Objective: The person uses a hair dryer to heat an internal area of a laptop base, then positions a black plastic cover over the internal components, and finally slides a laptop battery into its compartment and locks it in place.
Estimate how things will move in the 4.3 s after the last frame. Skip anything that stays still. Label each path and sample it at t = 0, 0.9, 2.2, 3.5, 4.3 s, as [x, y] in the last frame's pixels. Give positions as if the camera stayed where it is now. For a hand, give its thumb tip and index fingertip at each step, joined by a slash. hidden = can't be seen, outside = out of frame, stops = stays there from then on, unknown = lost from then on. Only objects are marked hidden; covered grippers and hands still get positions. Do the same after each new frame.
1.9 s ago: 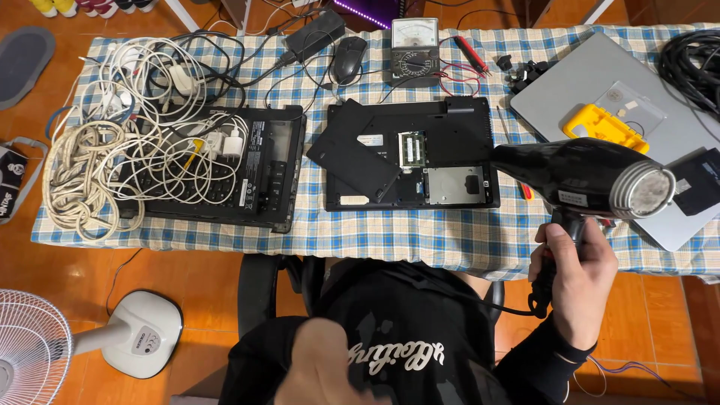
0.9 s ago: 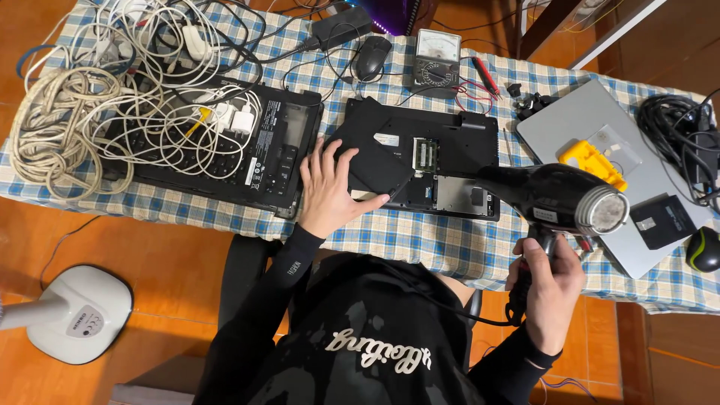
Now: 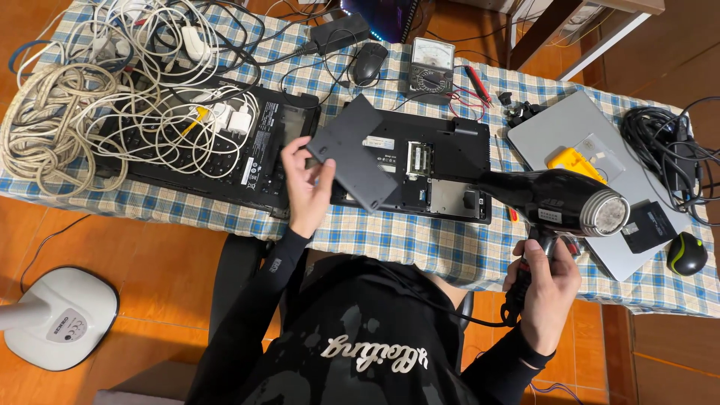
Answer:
black hair dryer: [556, 200] [561, 206] [554, 209] [559, 211] [534, 212]
black L-shaped plastic cover: [349, 152] [316, 150] [308, 145] [310, 145] [279, 133]
left hand: [331, 163]/[306, 139] [296, 163]/[270, 148] [292, 164]/[267, 150] [292, 165]/[267, 151] [263, 156]/[235, 149]
right hand: [533, 241]/[525, 247] [540, 250]/[532, 252] [533, 255]/[526, 253] [538, 256]/[532, 255] [522, 262]/[516, 262]

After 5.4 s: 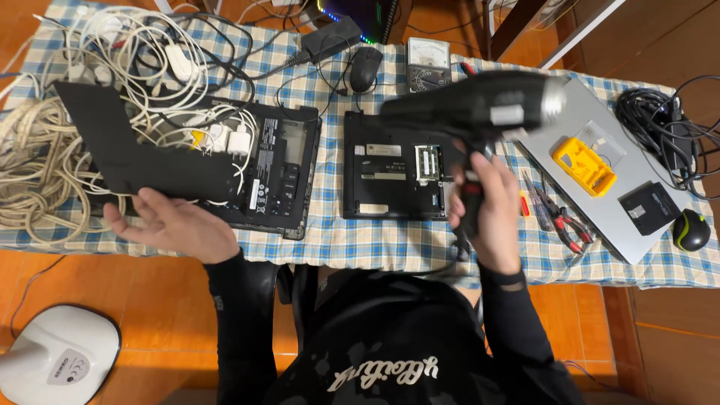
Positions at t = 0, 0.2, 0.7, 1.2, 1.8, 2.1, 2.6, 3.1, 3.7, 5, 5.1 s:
black hair dryer: [481, 105] [390, 52] [282, 78] [285, 96] stops
black L-shaped plastic cover: [141, 161] [117, 171] [120, 166] [273, 142] [452, 108] [442, 118] [443, 122] [450, 115] [455, 111] [450, 103] [444, 101]
left hand: [143, 193]/[105, 201] [123, 203]/[88, 212] [131, 198]/[95, 208] [277, 159]/[237, 140] [418, 111]/[416, 90] [404, 121]/[400, 105] [402, 131]/[399, 105] [416, 117]/[411, 91] [417, 109]/[411, 89] [406, 106]/[403, 82] [398, 101]/[394, 81]
right hand: [479, 159]/[458, 148] [394, 103]/[374, 100] [294, 92]/[281, 111] [363, 152]/[334, 158] [489, 134]/[477, 135] [473, 146]/[468, 149] [475, 150]/[469, 153] [479, 143]/[470, 147] [476, 147]/[470, 142] [470, 139]/[461, 144] [466, 137]/[458, 144]

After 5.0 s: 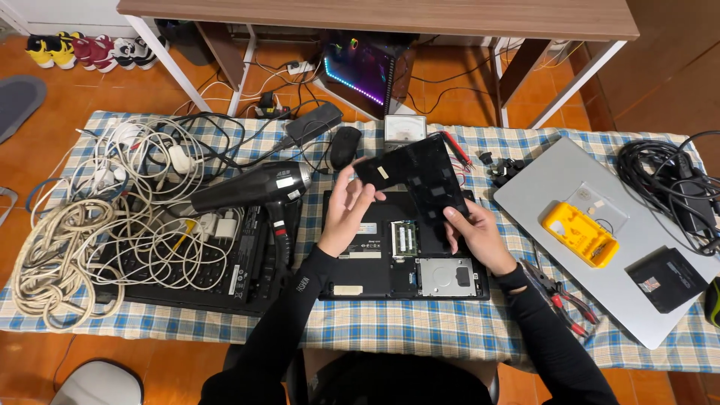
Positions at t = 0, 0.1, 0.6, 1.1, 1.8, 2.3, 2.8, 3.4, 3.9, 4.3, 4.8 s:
black L-shaped plastic cover: [422, 178] [416, 175] [397, 204] [391, 201] [353, 202] [439, 201] [420, 188] [418, 194] [425, 199] [482, 231] [450, 269]
left hand: [372, 187]/[370, 160] [363, 183]/[363, 159] [356, 184]/[384, 171] [349, 179]/[374, 176] [310, 186]/[316, 218] [393, 186]/[414, 182] [402, 209]/[374, 156] [402, 216]/[373, 160] [390, 287]/[360, 250] [417, 308]/[386, 261] [435, 320]/[391, 258]
right hand: [449, 211]/[442, 215] [445, 209]/[438, 215] [447, 212]/[440, 193] [448, 211]/[437, 197] [413, 215]/[406, 216] [492, 211]/[488, 220] [470, 198]/[460, 208] [463, 209]/[458, 217] [474, 208]/[466, 208] [534, 255]/[527, 247] [498, 289]/[502, 263]

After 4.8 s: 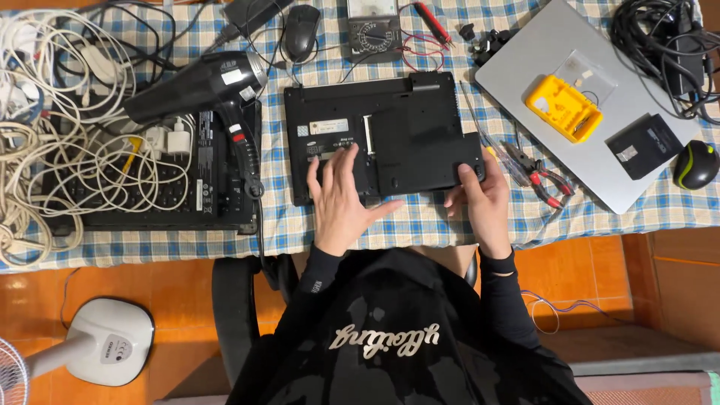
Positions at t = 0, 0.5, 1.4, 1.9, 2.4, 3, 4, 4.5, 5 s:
black L-shaped plastic cover: [416, 155] [406, 156] [403, 164] stops
left hand: [402, 206]/[351, 148] [398, 200]/[363, 146] [391, 179]/[362, 159] [394, 176]/[371, 139] [391, 174]/[369, 136] [390, 166]/[377, 130] [403, 170]/[389, 136] [410, 187]/[391, 136] [412, 194]/[390, 136]
right hand: [464, 167]/[469, 143] [450, 165]/[463, 135] [427, 174]/[471, 139] [431, 167]/[467, 132] [429, 167]/[462, 130] stops

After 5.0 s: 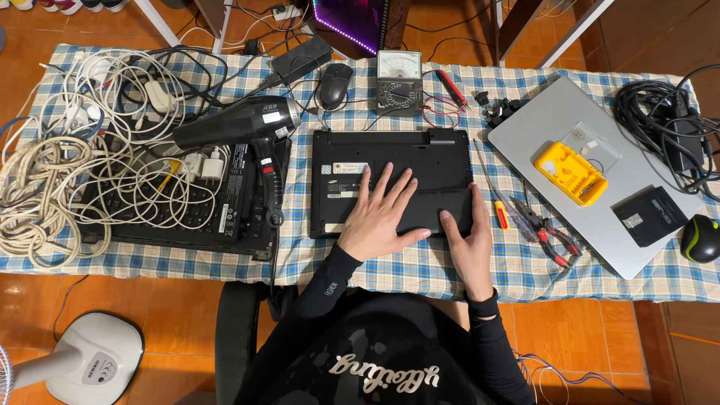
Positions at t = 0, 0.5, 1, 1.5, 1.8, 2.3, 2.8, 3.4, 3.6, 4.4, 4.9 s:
left hand: [427, 236]/[410, 182] [426, 236]/[410, 182] [427, 235]/[410, 181] [416, 231]/[405, 191] [416, 231]/[405, 191] [411, 228]/[414, 195] [404, 225]/[416, 196] [407, 228]/[418, 196] [406, 229]/[416, 196] [403, 229]/[412, 196] [401, 228]/[410, 197]

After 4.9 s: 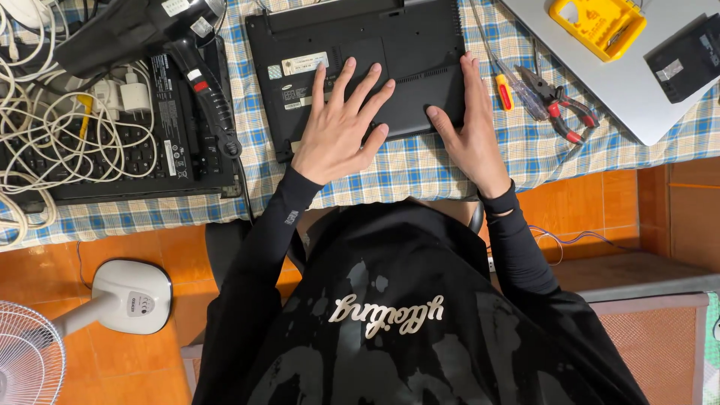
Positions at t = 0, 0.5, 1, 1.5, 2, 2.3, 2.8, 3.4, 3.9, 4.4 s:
black L-shaped plastic cover: [399, 99] [398, 98] [399, 89] [400, 85] [392, 79] [391, 86] [400, 108] [396, 116] [397, 113] [397, 109]
left hand: [382, 128]/[389, 83] [387, 126]/[394, 75] [398, 121]/[398, 68] [398, 113]/[403, 66] [410, 104]/[406, 56] [408, 108]/[406, 60] [423, 127]/[418, 77] [424, 146]/[427, 91] [425, 144]/[409, 83] [423, 142]/[407, 84]
right hand: [430, 111]/[466, 60] [429, 110]/[462, 55] [425, 108]/[455, 55] [434, 105]/[454, 48] [433, 106]/[448, 48] [435, 111]/[449, 54] [442, 129]/[454, 77] [441, 136]/[454, 81] [441, 133]/[455, 77] [440, 131]/[454, 75]

